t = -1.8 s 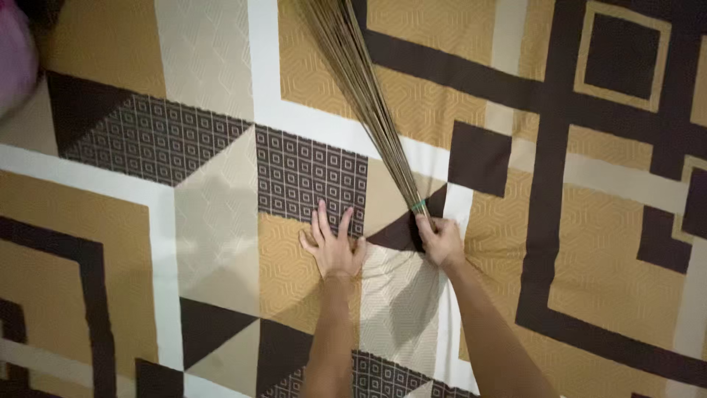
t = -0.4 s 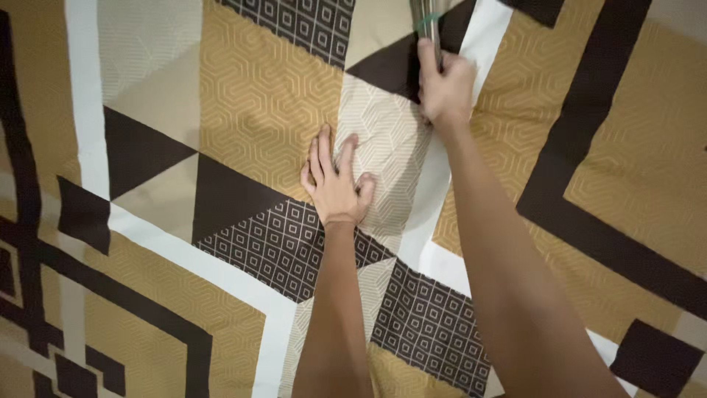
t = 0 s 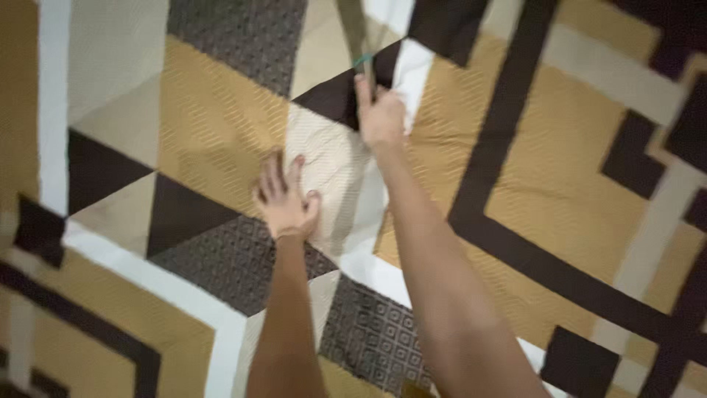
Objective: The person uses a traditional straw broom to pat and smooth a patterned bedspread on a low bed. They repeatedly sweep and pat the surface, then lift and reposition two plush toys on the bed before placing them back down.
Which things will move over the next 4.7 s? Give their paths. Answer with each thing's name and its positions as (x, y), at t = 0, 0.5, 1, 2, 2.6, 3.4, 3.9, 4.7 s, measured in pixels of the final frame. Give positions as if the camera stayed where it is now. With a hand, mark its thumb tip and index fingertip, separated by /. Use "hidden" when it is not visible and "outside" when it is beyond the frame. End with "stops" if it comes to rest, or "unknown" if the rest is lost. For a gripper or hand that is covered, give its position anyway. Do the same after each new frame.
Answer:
straw broom with green band: (353, 31) (452, 142) (561, 267) outside (590, 182) stops
left hand: (312, 186)/(296, 153) (364, 193)/(340, 157) (412, 391)/(428, 344) (523, 351)/(526, 321) outside/(573, 389) outside outside outside
right hand: (358, 71)/(368, 96) outside outside outside outside/(606, 395) (616, 394)/(597, 392) outside outside

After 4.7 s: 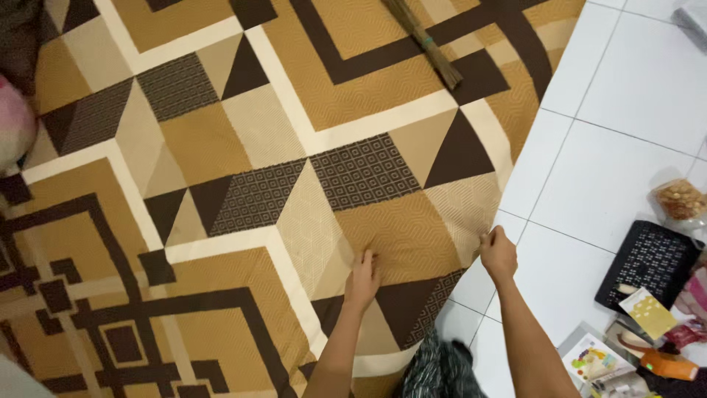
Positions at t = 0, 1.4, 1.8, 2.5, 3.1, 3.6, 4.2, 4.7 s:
left hand: (377, 272)/(372, 256) outside/(318, 390) outside outside outside outside (578, 345)/(583, 303) (635, 59)/(629, 30)
right hand: (484, 236)/(491, 241) (388, 371)/(394, 371) outside outside outside outside outside outside

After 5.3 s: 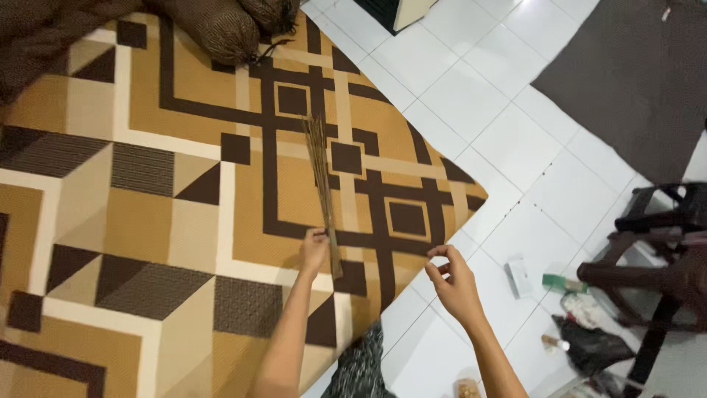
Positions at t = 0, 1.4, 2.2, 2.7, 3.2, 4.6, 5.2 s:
straw broom with green band: (325, 197) (315, 124) (259, 131) (287, 112) (301, 93) (403, 97) (365, 76)
left hand: (330, 235)/(325, 229) (360, 134)/(351, 125) (371, 170)/(358, 151) (381, 167)/(375, 135) (398, 185)/(394, 163) (443, 194)/(432, 177) (421, 187)/(431, 164)
right hand: (428, 263)/(431, 254) (587, 155)/(540, 133) (518, 202)/(516, 184) (470, 237)/(471, 219) (444, 230)/(448, 198) (460, 195)/(458, 183) (448, 206)/(455, 179)

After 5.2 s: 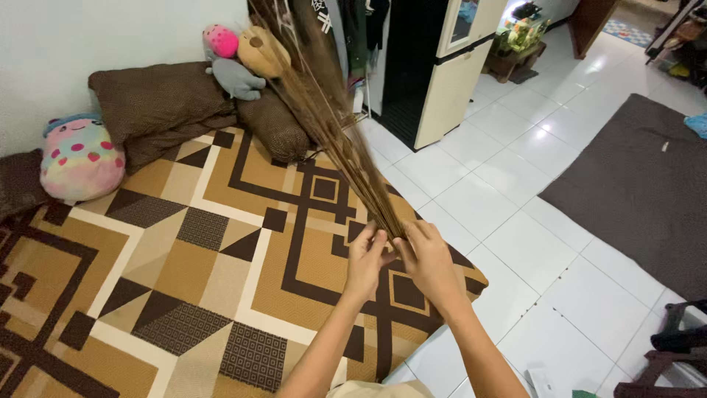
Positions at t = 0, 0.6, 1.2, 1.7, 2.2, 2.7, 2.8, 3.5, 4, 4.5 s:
straw broom with green band: (351, 160) (332, 192) (331, 217) (339, 225) (334, 221) (357, 232) (357, 233) (385, 220) (404, 210) (364, 224)
left hand: (383, 229)/(392, 216) (387, 239)/(385, 235) (387, 241)/(391, 237) (351, 226)/(354, 221) (319, 205)/(327, 202) (311, 213)/(316, 211) (313, 212)/(320, 212) (410, 239)/(407, 233) (416, 246)/(411, 230) (377, 229)/(375, 232)
right hand: (397, 239)/(402, 221) (398, 248)/(398, 239) (396, 251)/(400, 239) (408, 269)/(421, 259) (423, 282)/(438, 268) (533, 239)/(476, 246) (527, 238)/(474, 251) (421, 260)/(427, 239) (433, 260)/(433, 240) (424, 272)/(434, 244)

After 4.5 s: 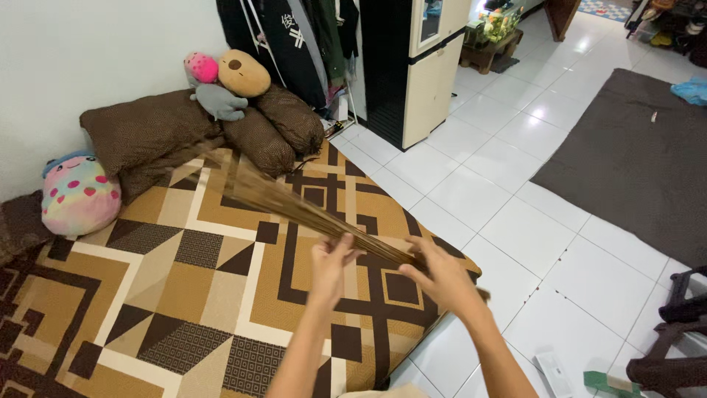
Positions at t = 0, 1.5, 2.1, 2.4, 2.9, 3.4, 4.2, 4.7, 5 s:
straw broom with green band: (337, 229) (448, 272) (328, 246) (397, 174) (328, 184) (339, 183) (385, 225) (461, 226) (421, 264)
left hand: (351, 233)/(350, 236) (351, 291)/(346, 290) (299, 269)/(281, 264) (293, 266)/(272, 251) (296, 269)/(277, 253) (296, 269)/(277, 252) (303, 268)/(287, 252) (345, 280)/(343, 258) (341, 289)/(340, 268)
right hand: (400, 269)/(408, 241) (469, 306)/(480, 309) (380, 261)/(383, 258) (389, 206)/(390, 216) (352, 210)/(356, 208) (352, 219)/(359, 223) (396, 252)/(399, 249) (445, 262)/(444, 273) (450, 302)/(460, 311)

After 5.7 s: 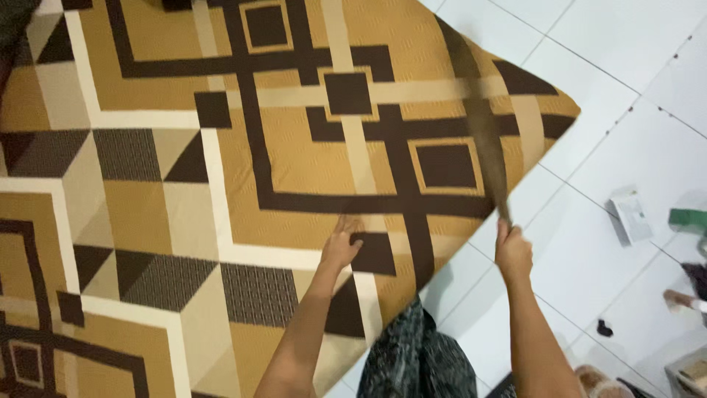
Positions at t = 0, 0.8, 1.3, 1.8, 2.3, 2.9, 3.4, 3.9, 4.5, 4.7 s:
straw broom with green band: (484, 133) (286, 198) (235, 203) (186, 138) (351, 127) (421, 91) (451, 84) (437, 168) (370, 149) (534, 96)
left hand: (360, 243)/(356, 219) (244, 298)/(234, 274) (157, 312)/(138, 295) (199, 231)/(172, 192) (215, 233)/(191, 191) (217, 236)/(193, 196) (212, 223)/(196, 189) (302, 223)/(296, 191) (301, 230)/(297, 190) (304, 229)/(301, 191)
right hand: (504, 218)/(510, 234) (294, 291)/(305, 284) (278, 266)/(290, 265) (219, 198)/(230, 193) (311, 105)/(318, 117) (407, 134)/(411, 141) (460, 154)/(466, 164) (460, 235)/(469, 242) (424, 213)/(438, 219) (501, 135)/(488, 146)

